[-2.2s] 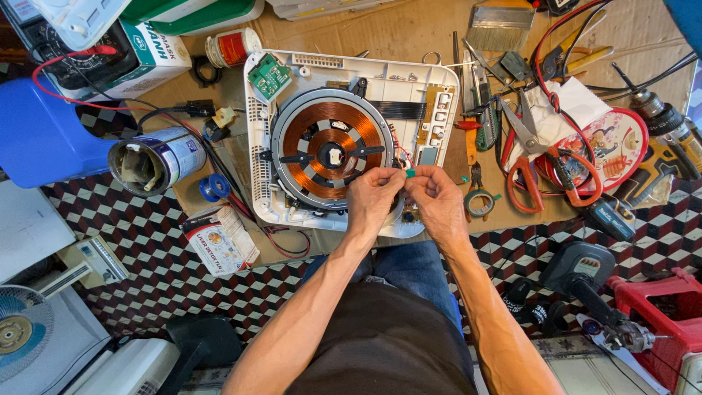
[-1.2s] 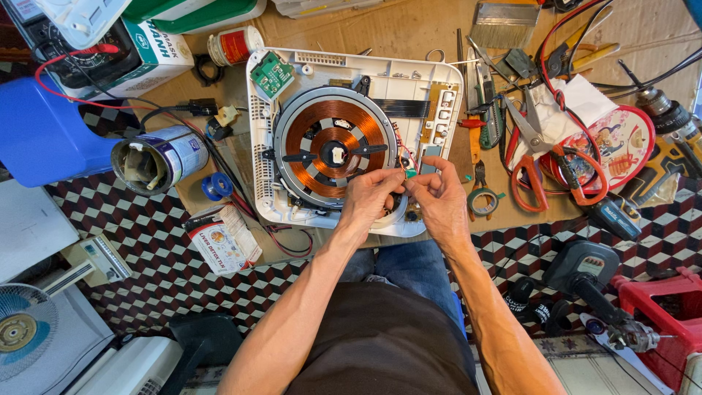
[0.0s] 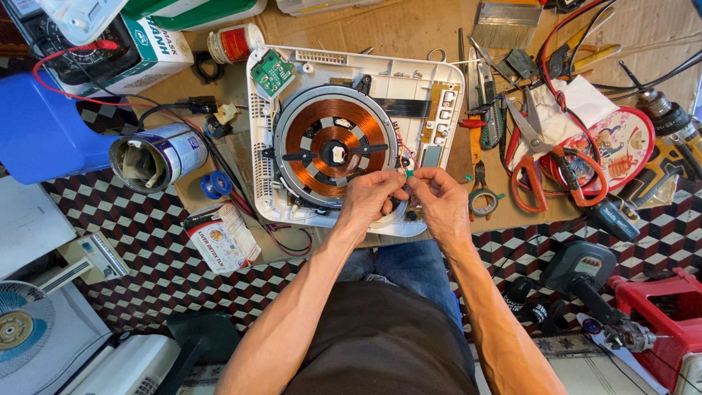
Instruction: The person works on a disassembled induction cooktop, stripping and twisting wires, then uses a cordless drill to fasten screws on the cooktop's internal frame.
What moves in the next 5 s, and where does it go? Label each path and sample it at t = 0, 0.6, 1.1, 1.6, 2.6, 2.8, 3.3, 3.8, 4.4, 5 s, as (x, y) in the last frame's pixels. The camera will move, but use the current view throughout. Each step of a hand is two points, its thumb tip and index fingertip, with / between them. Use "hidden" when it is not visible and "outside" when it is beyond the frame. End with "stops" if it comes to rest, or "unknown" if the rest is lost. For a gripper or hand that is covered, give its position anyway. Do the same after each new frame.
right hand: (412, 181)/(411, 177) (410, 183)/(409, 179) (419, 180)/(415, 177) (417, 179)/(415, 177) (418, 178)/(415, 177) (417, 179)/(414, 177) (419, 180)/(413, 175) (415, 176)/(409, 177) (421, 168)/(412, 173) (412, 178)/(409, 178)

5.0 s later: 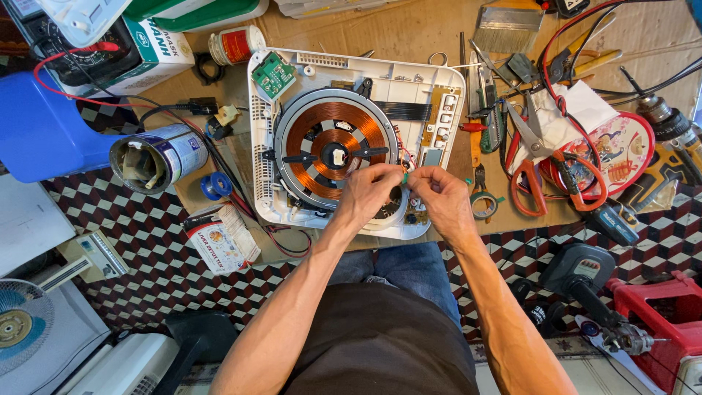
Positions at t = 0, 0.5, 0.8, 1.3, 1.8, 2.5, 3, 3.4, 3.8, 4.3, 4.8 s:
left hand: (399, 175)/(401, 171) (395, 166)/(397, 167) (393, 168)/(383, 174) (397, 161)/(405, 161) (405, 177)/(407, 169) (405, 176)/(404, 171) (407, 181)/(403, 179) (403, 176)/(408, 178) (406, 178)/(410, 176) (402, 173)/(408, 177) (406, 181)/(407, 178)
right hand: (412, 179)/(409, 180) (405, 178)/(409, 173) (407, 177)/(410, 172) (413, 174)/(413, 175) (418, 173)/(415, 174) (417, 175)/(416, 178) (417, 177)/(423, 179) (411, 177)/(423, 176) (411, 192)/(415, 179) (429, 173)/(414, 173) (417, 176)/(414, 174)

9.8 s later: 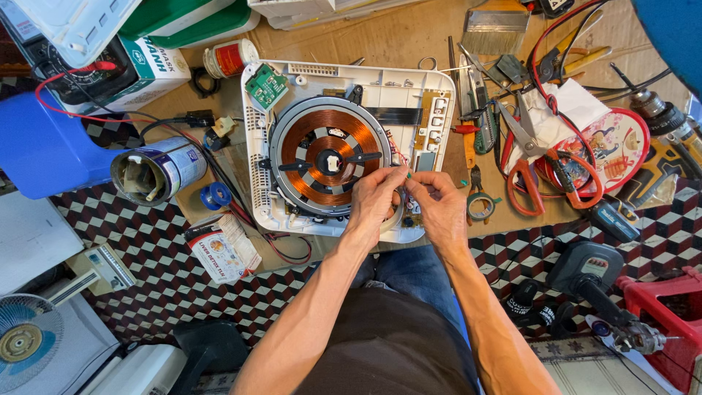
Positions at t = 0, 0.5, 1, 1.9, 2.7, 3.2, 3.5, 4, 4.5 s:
right hand: (410, 185)/(411, 180) (410, 183)/(414, 177) (411, 181)/(414, 173) (416, 178)/(414, 177) (412, 173)/(412, 174) (414, 172)/(410, 173) (416, 165)/(412, 172) stops

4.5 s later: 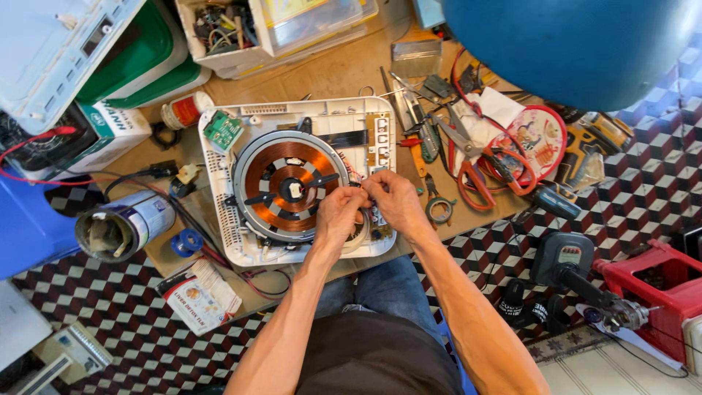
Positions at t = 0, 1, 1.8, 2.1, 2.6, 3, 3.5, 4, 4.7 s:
thin red and white wires: (356, 178) (354, 175) (356, 174) (358, 176) (352, 173) (349, 170) (353, 168) (356, 182) (382, 178)
roll of green tape: (439, 211) (439, 211) (439, 211) (439, 211) (439, 211) (439, 211) (439, 211) (441, 205) (477, 238)
left hand: (362, 196)/(363, 196) (359, 190)/(360, 188) (359, 186)/(362, 191) (356, 179)/(362, 184) (355, 178)/(353, 183) (356, 177)/(356, 181) (359, 176)/(360, 183) (341, 183)/(346, 195) (484, 262)/(475, 235)
right hand: (368, 182)/(368, 186) (370, 189)/(370, 186) (364, 195)/(367, 191) (389, 194)/(387, 186) (362, 187)/(366, 188) (364, 186)/(370, 184) (372, 189)/(373, 185) (444, 204)/(456, 204) (501, 227)/(491, 213)

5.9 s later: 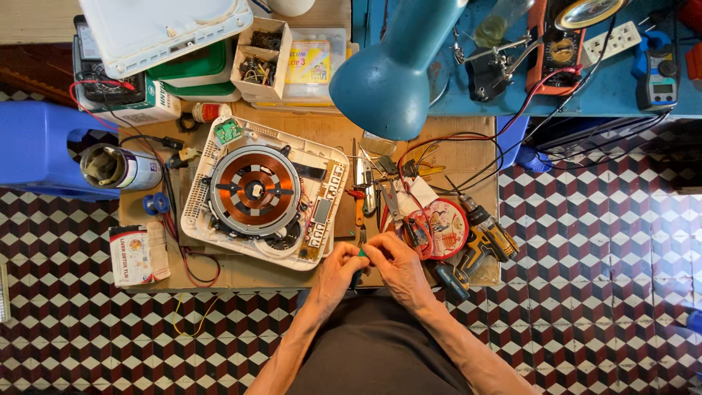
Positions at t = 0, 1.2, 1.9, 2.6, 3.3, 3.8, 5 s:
roll of green tape: (361, 253) (353, 241) (355, 214) (378, 217) (391, 220) (401, 228) (388, 197)
large orange-handled scissors: (399, 223) (424, 227) (407, 238) (415, 197) (432, 199) (427, 202) (400, 253)
left hand: (362, 260)/(360, 258) (355, 221)/(354, 220) (345, 194)/(343, 194) (365, 204)/(365, 203) (365, 207)/(381, 211) (387, 222)/(388, 223) (368, 200)/(369, 203)
right hand: (370, 249)/(369, 247) (434, 255)/(418, 236) (415, 288)/(398, 250) (376, 227)/(390, 213) (406, 228)/(418, 216) (405, 233)/(415, 220) (405, 279)/(402, 289)

